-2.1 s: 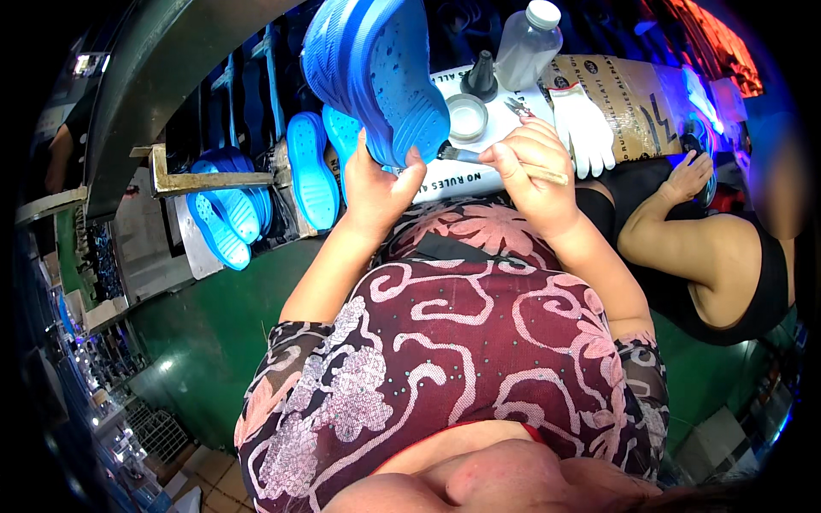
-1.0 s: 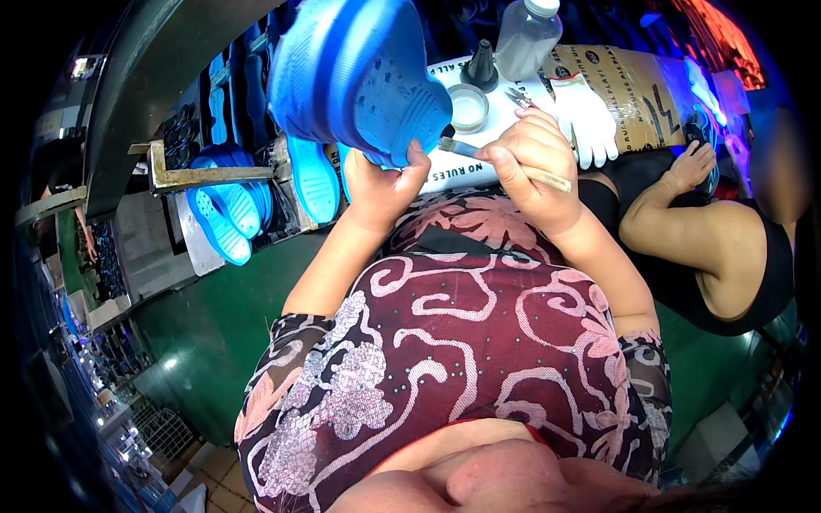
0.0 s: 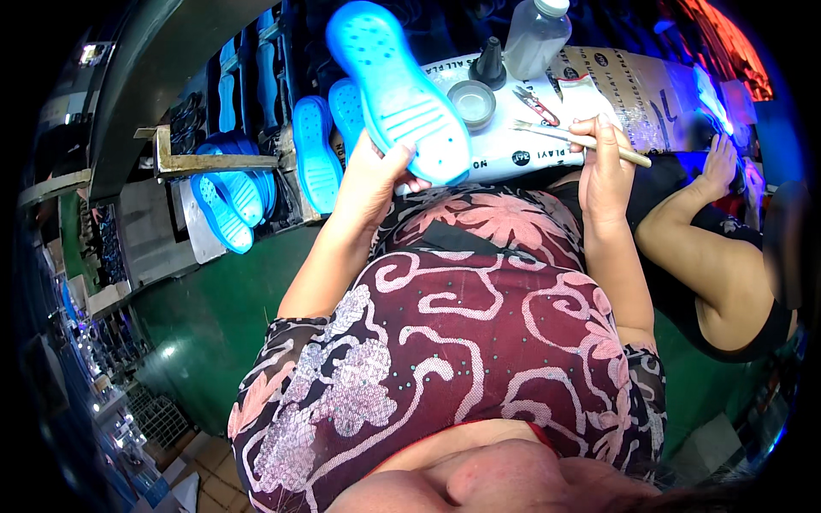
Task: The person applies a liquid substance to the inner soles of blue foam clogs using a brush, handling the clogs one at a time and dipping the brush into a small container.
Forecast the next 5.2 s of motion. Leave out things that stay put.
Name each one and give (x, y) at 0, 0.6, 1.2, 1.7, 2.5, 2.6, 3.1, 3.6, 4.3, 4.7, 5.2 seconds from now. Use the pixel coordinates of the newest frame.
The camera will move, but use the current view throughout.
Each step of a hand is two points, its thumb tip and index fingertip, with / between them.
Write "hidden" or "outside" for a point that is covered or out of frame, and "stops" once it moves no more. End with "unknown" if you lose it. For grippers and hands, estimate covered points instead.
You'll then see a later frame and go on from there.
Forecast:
wooden-handled brush: (581, 141) (584, 146) (583, 155) (553, 145) (535, 134) (536, 130) (494, 157) (494, 155) (497, 162) (510, 161) (593, 168)
blue foam clog sole: (398, 96) (415, 94) hidden hidden hidden hidden hidden hidden hidden hidden hidden
blue foam clog sole: (348, 115) (348, 115) (343, 136) (341, 147) (346, 124) (332, 108) (362, 67) (380, 76) (369, 87) (372, 87) (554, 45)
left hand: (411, 140)/(412, 121) (395, 146)/(412, 133) unknown
right hand: (601, 119)/(572, 129) (588, 126)/(566, 135) (599, 136)/(575, 147) (565, 125)/(544, 137) (545, 108)/(525, 126) (544, 103)/(523, 122) (483, 139)/(482, 152) (479, 139)/(482, 151) (477, 152)/(486, 157) (506, 136)/(502, 153) (591, 141)/(562, 154)

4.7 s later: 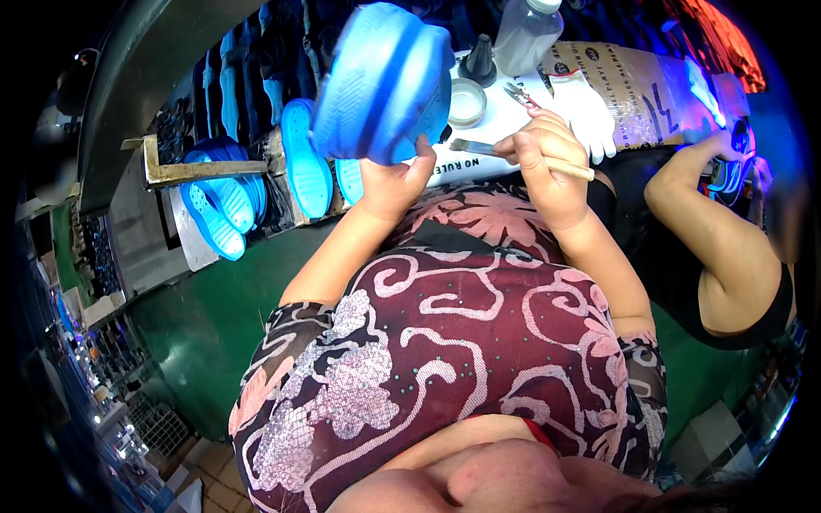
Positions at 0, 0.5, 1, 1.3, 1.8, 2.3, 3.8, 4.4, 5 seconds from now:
wooden-handled brush: (521, 158) (595, 164) (573, 162) (547, 149) (519, 114) (475, 97) (485, 153) (480, 157) (488, 162)
blue foam clog sole: (384, 85) (562, 54) hidden hidden hidden hidden hidden hidden hidden
blue foam clog sole: (305, 159) (305, 159) (305, 159) (305, 159) (289, 156) (281, 149) (319, 81) (330, 86) (332, 100)
left hand: (423, 132)/(419, 109) (500, 142)/(522, 62) unknown
right hand: (518, 134)/(512, 150) (594, 138)/(565, 150) (590, 145)/(563, 153) (561, 129)/(536, 142) (525, 95)/(511, 107) (461, 91)/(468, 96) (468, 136)/(472, 149) (467, 140)/(470, 152) (470, 141)/(475, 157)

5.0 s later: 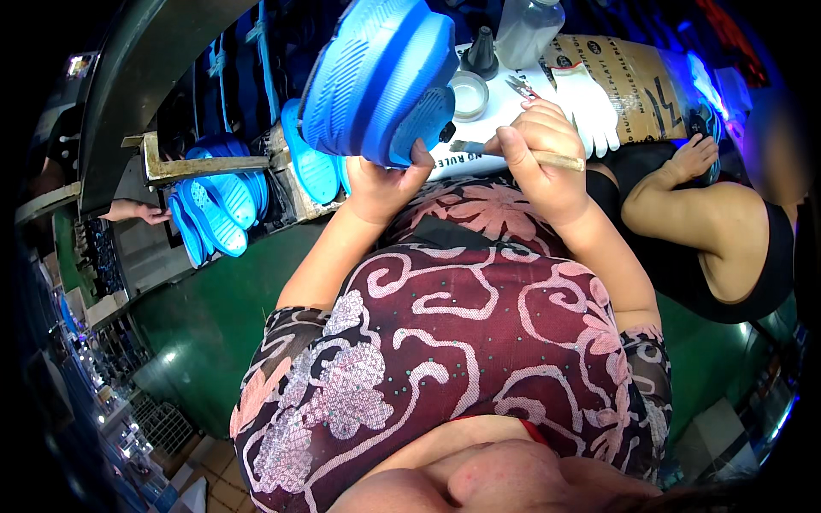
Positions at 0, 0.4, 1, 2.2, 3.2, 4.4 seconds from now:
wooden-handled brush: (517, 154) (510, 157) (571, 144) (551, 141) (503, 98) (521, 101)
blue foam clog sole: (381, 82) (401, 83) (364, 91) hidden hidden hidden
blue foam clog sole: (346, 173) (346, 173) (346, 173) (346, 173) (343, 148) (270, 99)
left hand: (420, 142)/(406, 110) (420, 142)/(419, 115) (402, 129)/(364, 97) (387, 49)/(395, 39) (340, 176)/(329, 166) (345, 136)/(339, 118)
right hand: (501, 133)/(503, 149) (489, 141)/(505, 150) (580, 116)/(555, 131) (557, 119)/(537, 131) (489, 83)/(491, 93) (527, 75)/(503, 93)

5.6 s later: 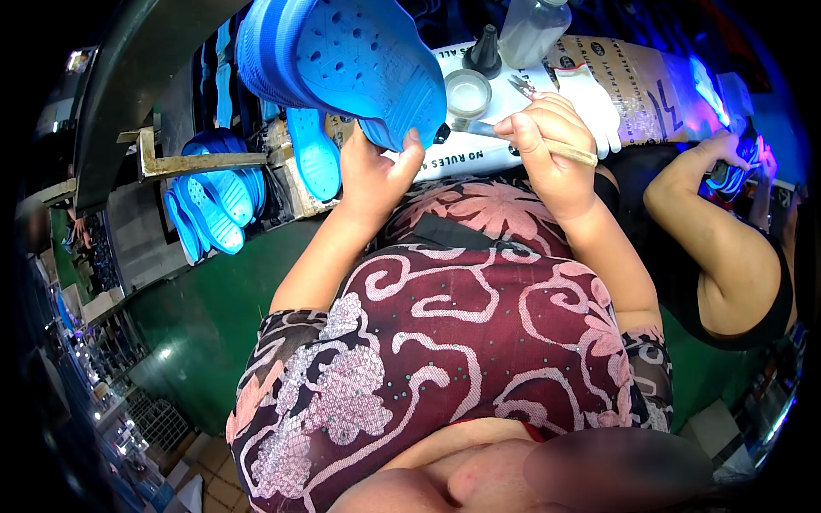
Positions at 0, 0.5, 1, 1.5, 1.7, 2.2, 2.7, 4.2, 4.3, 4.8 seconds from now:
wooden-handled brush: (526, 140) (517, 144) (523, 142) (530, 164) (562, 142) (580, 134) (599, 144) (533, 134) (525, 132) (480, 156)
blue foam clog sole: (349, 67) (360, 81) (385, 100) (416, 107) (339, 69) (392, 107) (679, 90) hidden hidden hidden
blue foam clog sole: (314, 151) (314, 151) (314, 151) (314, 151) (314, 151) (314, 151) (314, 151) (285, 118) (277, 112) (337, 65)
left hand: (417, 136)/(397, 107) (422, 133)/(417, 112) (429, 132)/(433, 92) (435, 124)/(429, 82) (404, 131)/(383, 102) (400, 135)/(407, 129) (542, 150)/(547, 87) (292, 166)/(291, 153) (311, 163)/(306, 144) (383, 140)/(364, 115)
right hand: (508, 121)/(510, 133) (497, 128)/(501, 138) (500, 126)/(504, 137) (504, 141)/(517, 148) (562, 115)/(551, 127) (598, 109)/(572, 121) (590, 117)/(566, 128) (546, 108)/(527, 123) (535, 105)/(518, 122) (463, 138)/(468, 150)

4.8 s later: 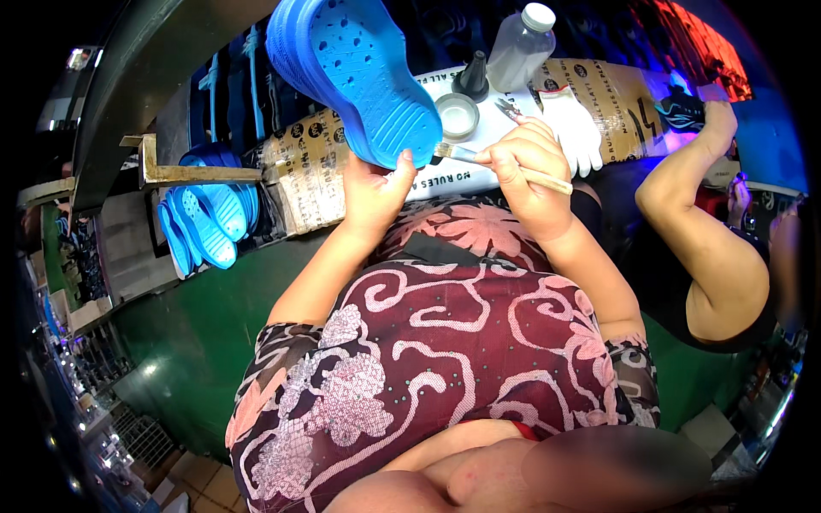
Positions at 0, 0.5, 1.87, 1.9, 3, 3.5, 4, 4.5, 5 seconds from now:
wooden-handled brush: (504, 167) (516, 173) (528, 163) (528, 163) (568, 170) (556, 170) (492, 153) (502, 157) (489, 160)
blue foam clog sole: (362, 80) (384, 92) (358, 90) (361, 91) (694, 65) hidden hidden hidden hidden
blue foam clog sole: (223, 208) (223, 208) (223, 208) (223, 208) (223, 208) (223, 208) (223, 208) (221, 212) (274, 238)
stack of blue foam clog soles: (248, 203) (248, 203) (248, 203) (248, 203) (248, 203) (248, 203) (248, 203) (241, 202) (299, 215)
left hand: (409, 152)/(391, 127) (420, 162)/(409, 144) (412, 146)/(391, 120) (412, 144)/(391, 118) (652, 79)/(643, 57) (516, 29)/(528, 30) (237, 246)/(249, 249) (247, 246)/(249, 239) (295, 284)/(293, 264)
right hand: (492, 151)/(492, 162) (500, 158)/(502, 167) (526, 138)/(516, 153) (526, 138)/(515, 153) (573, 152)/(557, 161) (565, 153)/(546, 162) (505, 131)/(494, 148) (509, 134)/(498, 151) (493, 138)/(483, 153)

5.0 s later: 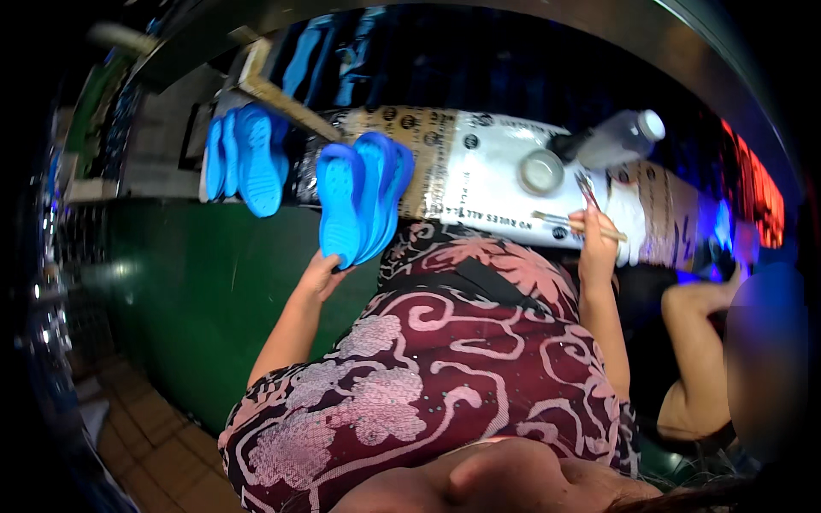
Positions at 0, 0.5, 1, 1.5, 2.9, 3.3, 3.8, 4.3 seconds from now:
wooden-handled brush: (579, 224) (599, 217) (567, 181) (596, 192) (578, 230) (578, 237) (573, 240) (591, 254)
blue foam clog sole: (339, 205) (392, 157) (381, 164) (380, 157) (496, 124) (500, 131) (503, 136) (553, 192)
stack of blue foam clog soles: (378, 195) (437, 153) stops
left hand: (342, 258)/(344, 238) (388, 205)/(378, 188) (379, 191)/(373, 185) (359, 177)/(364, 172) (503, 194)/(495, 166) (503, 198)/(498, 168) (506, 200)/(504, 168) (522, 206)/(526, 182)
right hand: (590, 209)/(575, 217) (607, 202)/(591, 204) (560, 171)/(563, 176) (605, 176)/(586, 180) (576, 214)/(571, 222) (578, 220)/(570, 226) (566, 226)/(567, 232) (571, 225)/(573, 233)

